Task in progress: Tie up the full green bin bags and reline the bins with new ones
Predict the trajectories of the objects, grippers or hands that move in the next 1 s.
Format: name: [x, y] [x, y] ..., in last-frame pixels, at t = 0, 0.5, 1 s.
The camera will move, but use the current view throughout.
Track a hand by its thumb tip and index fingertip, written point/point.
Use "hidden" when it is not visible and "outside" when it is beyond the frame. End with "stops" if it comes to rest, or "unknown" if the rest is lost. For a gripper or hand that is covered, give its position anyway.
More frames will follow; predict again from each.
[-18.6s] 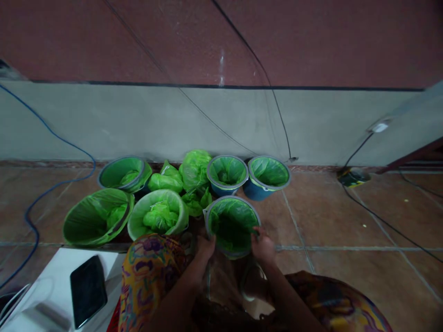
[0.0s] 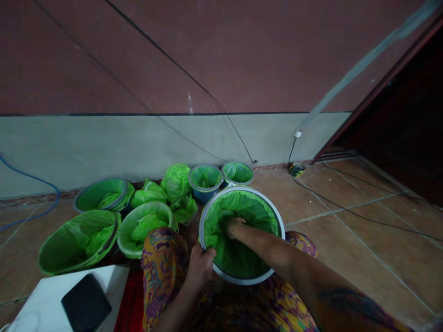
blue bin with grey rim and green liner: [242, 235] [235, 229] [220, 224]
left hand: [214, 252]/[215, 246] [210, 247]/[210, 245] [203, 235]/[203, 232]

